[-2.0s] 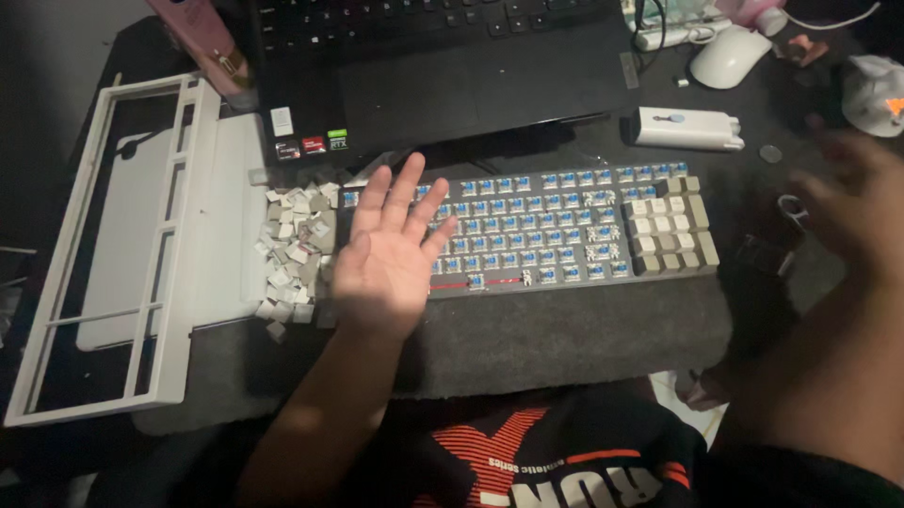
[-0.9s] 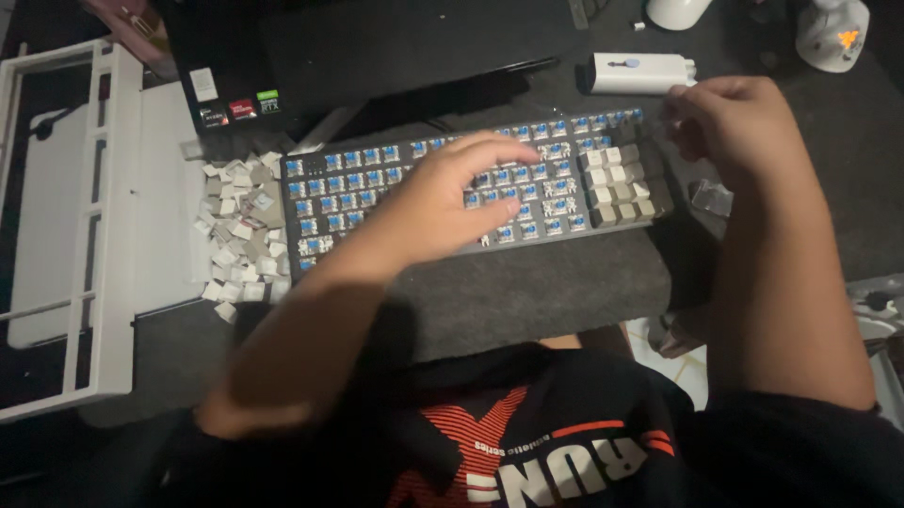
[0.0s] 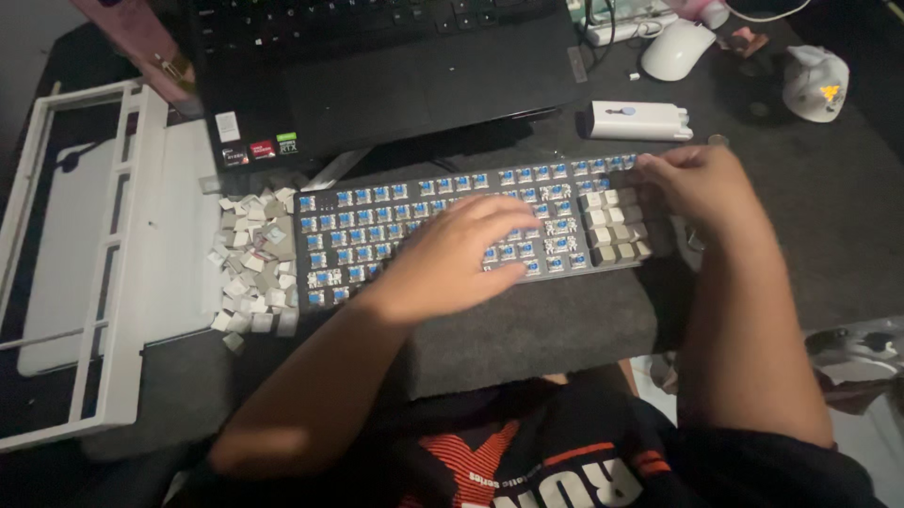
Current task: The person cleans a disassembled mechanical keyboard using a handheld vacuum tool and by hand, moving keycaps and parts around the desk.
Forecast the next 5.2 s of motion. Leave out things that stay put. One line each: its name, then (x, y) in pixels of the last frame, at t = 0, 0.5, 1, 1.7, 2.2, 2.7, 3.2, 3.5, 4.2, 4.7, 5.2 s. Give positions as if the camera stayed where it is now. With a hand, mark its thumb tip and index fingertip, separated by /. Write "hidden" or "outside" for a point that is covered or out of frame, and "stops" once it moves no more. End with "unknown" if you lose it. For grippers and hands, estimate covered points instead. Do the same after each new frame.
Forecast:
light blue keycap puller: hidden hidden hidden hidden (542, 192) (528, 204) (650, 155) (664, 155) (658, 173) hidden hidden
small grey keycap: hidden hidden hidden hidden (505, 198) (498, 217) hidden hidden hidden hidden hidden
left hand: (522, 271)/(534, 221) (512, 267)/(502, 208) (505, 279)/(502, 216) (507, 282)/(503, 217) (522, 213)/(524, 168) (504, 222)/(489, 188) (284, 215)/(281, 201) (274, 231)/(263, 210) (428, 252)/(417, 185) stops
right hand: (640, 159)/(641, 170) (659, 147)/(648, 166) (670, 157)/(656, 170) (645, 167)/(642, 190) (566, 199)/(554, 219) (556, 199)/(543, 213) (654, 155)/(641, 173) (683, 145)/(673, 157) (665, 161)/(683, 165) (660, 167)/(677, 179) (652, 163)/(672, 182)

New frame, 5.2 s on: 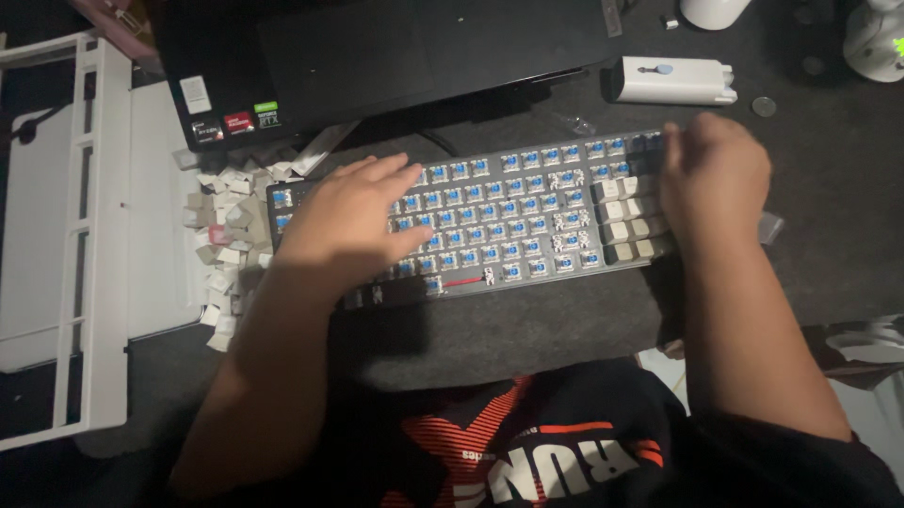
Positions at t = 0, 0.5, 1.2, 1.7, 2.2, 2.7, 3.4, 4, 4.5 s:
small white keycap: (609, 188) (609, 188) (609, 188) (609, 188) hidden hidden (489, 243) (238, 127) hidden
left hand: (424, 235)/(407, 164) (430, 223)/(409, 163) (493, 243)/(502, 167) (301, 177)/(295, 150) (273, 172)/(258, 170) (384, 196)/(366, 171) (476, 249)/(494, 222) (245, 135)/(223, 137) (230, 203)/(200, 202)
right hand: (672, 131)/(692, 153) (696, 116)/(703, 142) (504, 205)/(532, 215) (644, 122)/(654, 135) (605, 159)/(628, 173) (613, 148)/(630, 171) (507, 182)/(516, 220) (649, 137)/(672, 166) (641, 148)/(665, 186)

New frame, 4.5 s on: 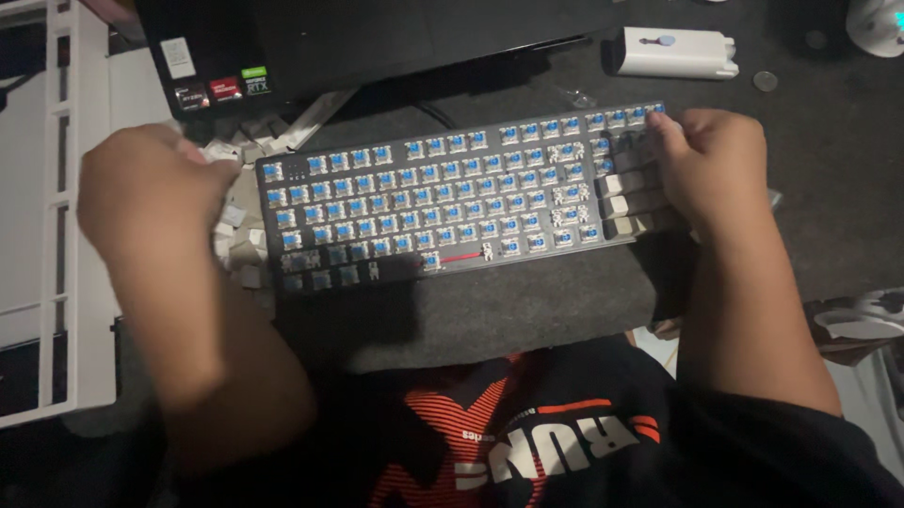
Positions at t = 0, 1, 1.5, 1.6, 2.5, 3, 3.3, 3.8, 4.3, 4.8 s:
light blue keycap puller: hidden (691, 117) (524, 188) (521, 189) hidden hidden hidden hidden hidden hidden
small white keycap: hidden (652, 127) (506, 214) (506, 212) hidden hidden hidden hidden hidden hidden
left hand: (226, 172)/(195, 171) (361, 168)/(337, 167) (493, 216)/(505, 198) (492, 207)/(503, 192) (461, 183)/(452, 148) (461, 189)/(449, 151) stops
right hand: (652, 118)/(675, 158) (710, 91)/(698, 138) (517, 162)/(538, 203) (520, 162)/(541, 196) (671, 122)/(688, 143) (649, 132)/(673, 157) (656, 119)/(679, 150) (688, 93)/(710, 121) (670, 121)/(693, 146) (661, 127)/(682, 161)

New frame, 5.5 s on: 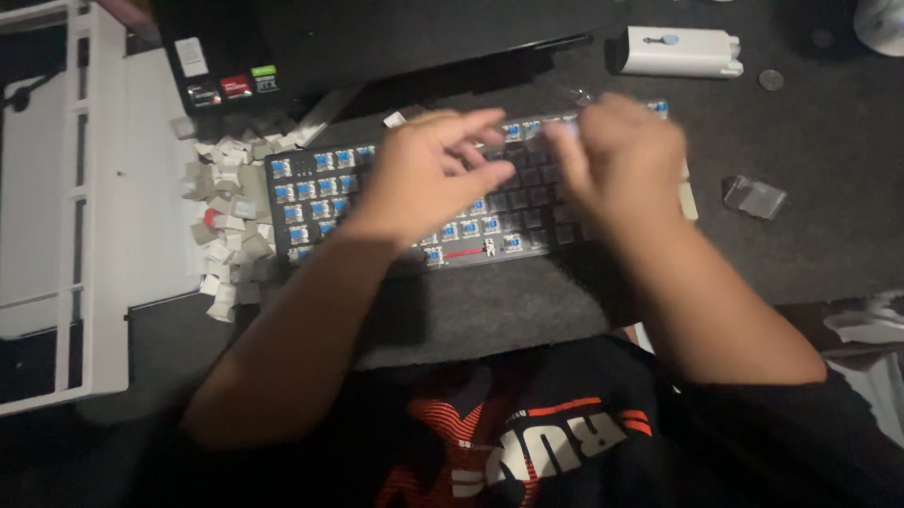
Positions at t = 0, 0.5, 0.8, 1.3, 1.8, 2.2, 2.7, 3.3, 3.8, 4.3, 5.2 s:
light blue keycap puller: hidden (511, 141) (591, 144) (697, 149) (692, 145) (679, 155) (689, 149) (678, 158) (683, 161) (699, 81) hidden
small white keycap: hidden (483, 140) (392, 103) hidden hidden hidden hidden hidden hidden hidden hidden
left hand: (498, 173)/(496, 121) (495, 158)/(494, 143) (398, 111)/(388, 101) (385, 130)/(371, 114) (388, 124)/(372, 111) (391, 123)/(384, 113) (471, 203)/(472, 134) (473, 205)/(474, 137) (470, 202)/(473, 138) (478, 204)/(480, 136) (478, 203)/(475, 134)
right hand: (559, 130)/(594, 159) (503, 154)/(546, 170) (671, 91)/(664, 108) (687, 162)/(724, 151) (691, 161)/(710, 147) (678, 167)/(685, 147) (689, 149)/(700, 156) (697, 154)/(708, 175) (676, 157)/(697, 169) (685, 75)/(695, 104) (693, 127)/(709, 150)

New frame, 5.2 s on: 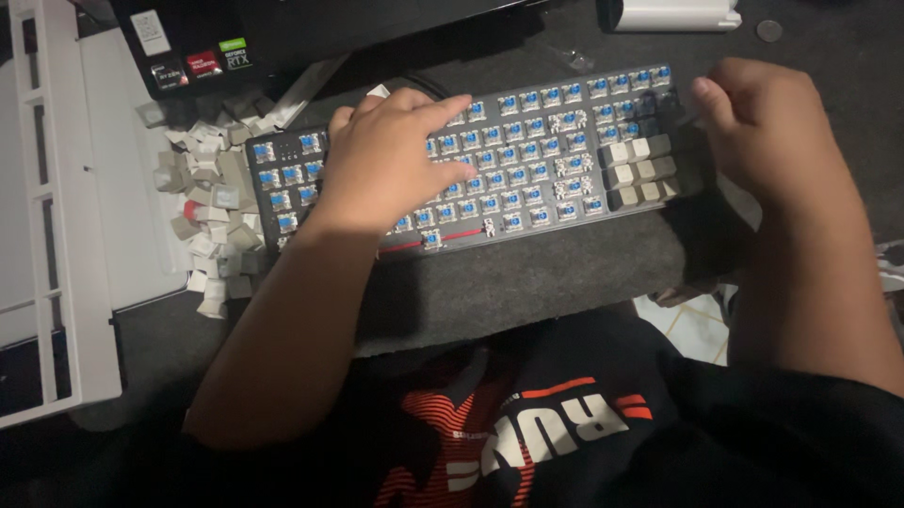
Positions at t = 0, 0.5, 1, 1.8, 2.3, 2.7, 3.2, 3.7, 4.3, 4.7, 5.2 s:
light blue keycap puller: hidden hidden hidden (512, 85) (581, 15) (688, 13) (632, 127) (613, 132) (590, 138) (596, 138) hidden
long grey keycap: hidden hidden hidden (491, 89) (461, 121) (407, 104) hidden hidden hidden hidden hidden
left hand: (470, 177)/(465, 102) (469, 177)/(464, 102) (468, 179)/(463, 106) (479, 152)/(465, 90) (466, 138)/(450, 137) (406, 113)/(383, 99) (445, 133)/(414, 97) (444, 137)/(416, 105) stops
right hand: (698, 85)/(714, 109) (667, 91)/(683, 98) (695, 96)/(707, 126) (519, 95)/(532, 111) (593, 37)/(607, 75) (695, 30)/(681, 54) (650, 129)/(650, 133) (645, 145)/(639, 122) (595, 154)/(613, 138) (599, 158)/(629, 147) (618, 150)/(630, 137)

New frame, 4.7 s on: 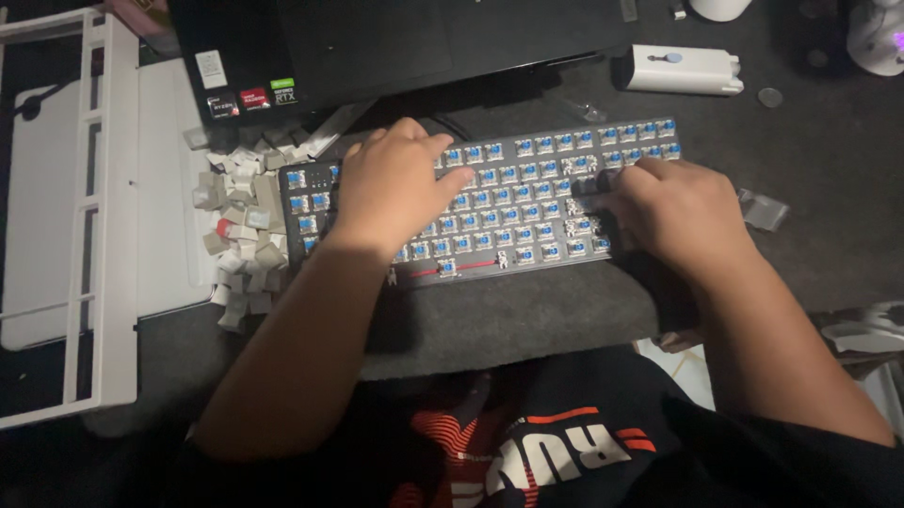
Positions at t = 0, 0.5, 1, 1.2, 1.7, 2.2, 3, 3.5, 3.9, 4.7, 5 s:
light blue keycap puller: (605, 183) hidden hidden hidden hidden hidden (509, 181) hidden hidden hidden hidden
left hand: (466, 175)/(443, 142) (467, 178)/(445, 142) (467, 179)/(444, 146) (465, 179)/(445, 147) (466, 176)/(445, 143) (465, 174)/(444, 141) (498, 192)/(502, 164) (415, 149)/(421, 133) (413, 151)/(414, 133) (467, 191)/(457, 159) (466, 188)/(455, 157)
right hand: (607, 201)/(635, 193) (624, 196)/(636, 184) (640, 188)/(656, 184) (631, 188)/(647, 183) (651, 193)/(666, 193) (631, 201)/(639, 181) (504, 191)/(524, 185) (663, 158)/(678, 164) (652, 185)/(668, 185) (667, 179)/(687, 195) (646, 185)/(655, 178)

